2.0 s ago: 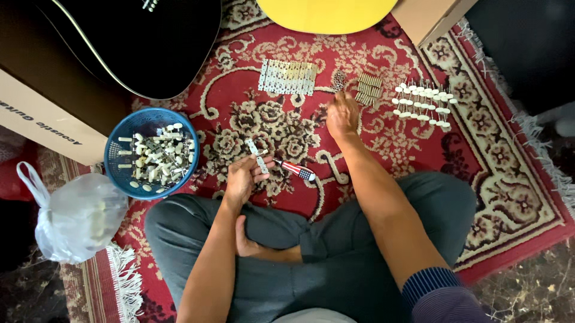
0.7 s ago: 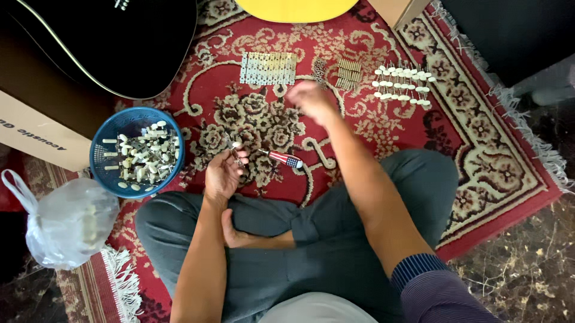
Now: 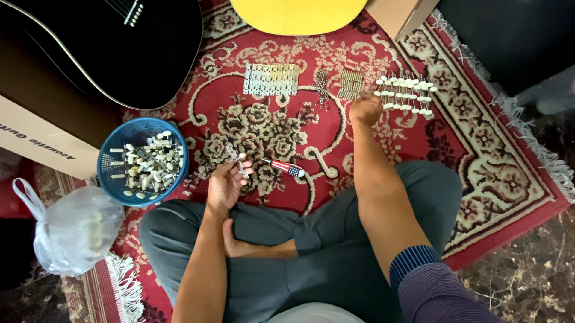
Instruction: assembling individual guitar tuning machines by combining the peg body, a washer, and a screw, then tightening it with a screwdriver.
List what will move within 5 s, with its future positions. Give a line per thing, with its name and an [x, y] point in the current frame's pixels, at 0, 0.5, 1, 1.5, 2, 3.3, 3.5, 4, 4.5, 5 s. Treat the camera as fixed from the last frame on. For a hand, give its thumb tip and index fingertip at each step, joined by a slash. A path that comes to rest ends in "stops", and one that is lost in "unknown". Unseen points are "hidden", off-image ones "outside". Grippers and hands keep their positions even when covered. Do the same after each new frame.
white-button tuning peg: [242, 156] [243, 156] [249, 154] [262, 120] [413, 90] [412, 87] hidden hidden hidden hidden
left hand: [233, 162]/[245, 156] [233, 160]/[243, 157] [243, 167]/[244, 161] [245, 170]/[245, 163] [247, 168]/[249, 162] [245, 171]/[245, 163] [245, 170]/[247, 162] [243, 168]/[244, 164] [247, 169]/[252, 166] [236, 156]/[242, 156]
right hand: [359, 100]/[357, 99] [343, 91]/[338, 91] [240, 160]/[237, 157] [262, 128]/[259, 120] [406, 102]/[403, 98] [407, 101]/[412, 98] [399, 86]/[398, 83] [256, 176]/[252, 176] [254, 177]/[252, 174] [244, 161]/[244, 159]

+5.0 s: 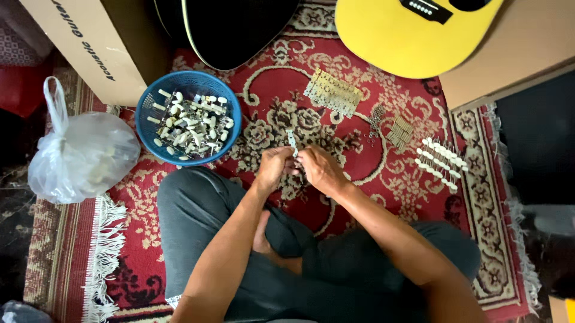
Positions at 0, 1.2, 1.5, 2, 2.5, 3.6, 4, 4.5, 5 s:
perforated metal tuner plate: [293, 145] [291, 142] [293, 142] [299, 92] [302, 78] hidden hidden hidden hidden
left hand: [293, 151]/[296, 153] [289, 147]/[291, 159] [289, 150]/[290, 162] [274, 142]/[289, 145] [278, 143]/[294, 148] [280, 143]/[293, 146] [271, 143]/[278, 148] [286, 138]/[289, 153] [288, 139]/[294, 148]
right hand: [301, 160]/[300, 158] [291, 168]/[291, 159] [292, 166]/[291, 159] [292, 112]/[292, 103] [293, 95]/[297, 89] [251, 81]/[248, 75] [202, 115]/[195, 107] [182, 148]/[173, 140] [188, 132]/[181, 132]

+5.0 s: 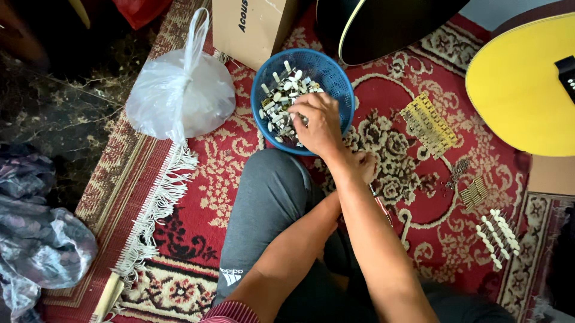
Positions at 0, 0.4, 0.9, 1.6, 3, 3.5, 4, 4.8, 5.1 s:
three-peg tuning machine strip: hidden hidden [300, 128] [329, 112] [411, 210] [408, 202] [405, 190] [415, 190] [413, 188]
left hand: [372, 157]/[371, 167] [337, 156]/[338, 166] [304, 172]/[308, 180] [361, 152]/[365, 159] [418, 206]/[424, 189] [410, 195]/[408, 187] [406, 187]/[400, 178] [402, 192]/[400, 179] [397, 191]/[395, 176]
right hand: [295, 117]/[290, 114] [323, 105]/[308, 103] [299, 129]/[289, 125] [333, 106]/[331, 112] [430, 208]/[421, 210] [422, 209]/[415, 202] [410, 208]/[407, 200] [433, 209]/[430, 202] [434, 209]/[432, 200]

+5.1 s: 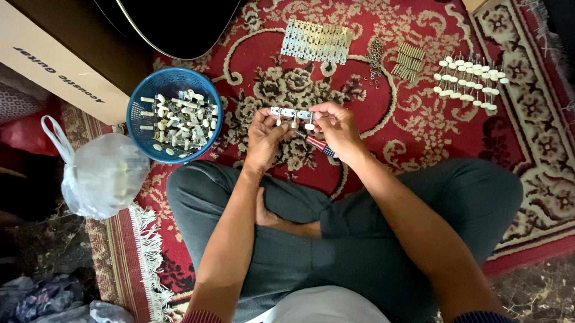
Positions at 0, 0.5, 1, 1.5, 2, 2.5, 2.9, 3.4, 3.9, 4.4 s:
flag-patterned screwdriver: [319, 144] [319, 144] [319, 144] [308, 145] [303, 129] [295, 137] [296, 137] [303, 150] [301, 147] [295, 146]
three-peg tuning machine strip: [291, 113] [299, 126] [302, 144] [275, 122] [270, 117] [273, 118] [275, 117] [279, 121] [282, 127] [281, 128]
left hand: [286, 125]/[275, 114] [271, 120]/[287, 117] [308, 144]/[311, 126] [276, 119]/[274, 108] [272, 115]/[271, 112] [278, 117]/[276, 110] [280, 117]/[279, 108] [278, 125]/[281, 116] [279, 131]/[283, 122] [276, 134]/[279, 124]
right hand: [317, 117]/[310, 111] [323, 111]/[314, 108] [309, 121]/[300, 115] [314, 152]/[312, 140] [308, 127]/[304, 121] [292, 142]/[290, 130] [294, 140]/[292, 130] [300, 135]/[293, 145] [296, 144]/[290, 144] [299, 151]/[296, 140]

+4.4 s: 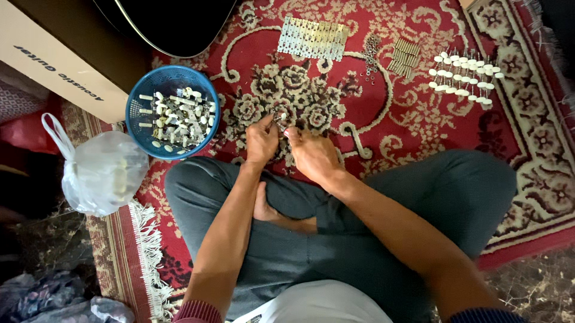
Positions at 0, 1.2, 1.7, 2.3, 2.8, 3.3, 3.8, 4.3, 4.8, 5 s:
flag-patterned screwdriver: [288, 134] [280, 131] [282, 131] [279, 131] [281, 127] [280, 118] [274, 115] [271, 115] stops
left hand: [273, 128]/[277, 119] [286, 114]/[284, 106] [285, 116]/[285, 105] [278, 122]/[283, 114] [283, 120]/[280, 110] [277, 119]/[282, 116] [275, 119]/[280, 115] [275, 119]/[277, 116] [278, 119]/[281, 114] [276, 121]/[281, 112]
right hand: [296, 144]/[293, 133] [291, 125]/[283, 124] [291, 124]/[283, 122] [288, 134]/[282, 125] [288, 136]/[283, 128] [291, 118]/[289, 111] [287, 116]/[289, 105] [284, 115]/[289, 105] [289, 112]/[289, 105] [291, 119]/[286, 105]

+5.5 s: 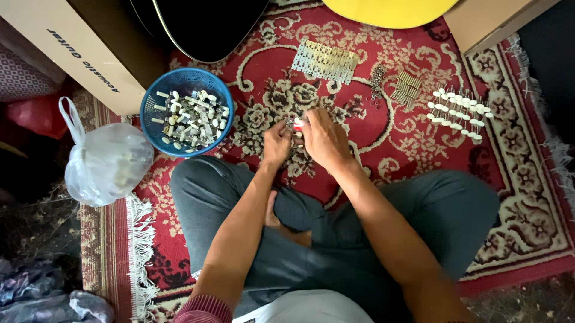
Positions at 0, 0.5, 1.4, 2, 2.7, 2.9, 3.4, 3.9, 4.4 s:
flag-patterned screwdriver: [298, 126] [300, 125] [301, 124] [300, 123] [301, 123] [299, 124] [299, 124] [300, 122] [316, 114]
left hand: [288, 133]/[294, 124] [287, 132]/[291, 125] [287, 133]/[290, 121] [288, 132]/[290, 121] [288, 133]/[292, 121] [291, 131]/[296, 119] [290, 131]/[293, 117] [287, 122]/[293, 121] [275, 117]/[284, 117]
right hand: [304, 125]/[305, 119] [306, 132]/[302, 118] [303, 127]/[306, 115] [304, 125]/[306, 117] [307, 127]/[304, 120] [302, 125]/[304, 121] [303, 127]/[299, 120] [308, 129]/[303, 119] [323, 122]/[327, 116]

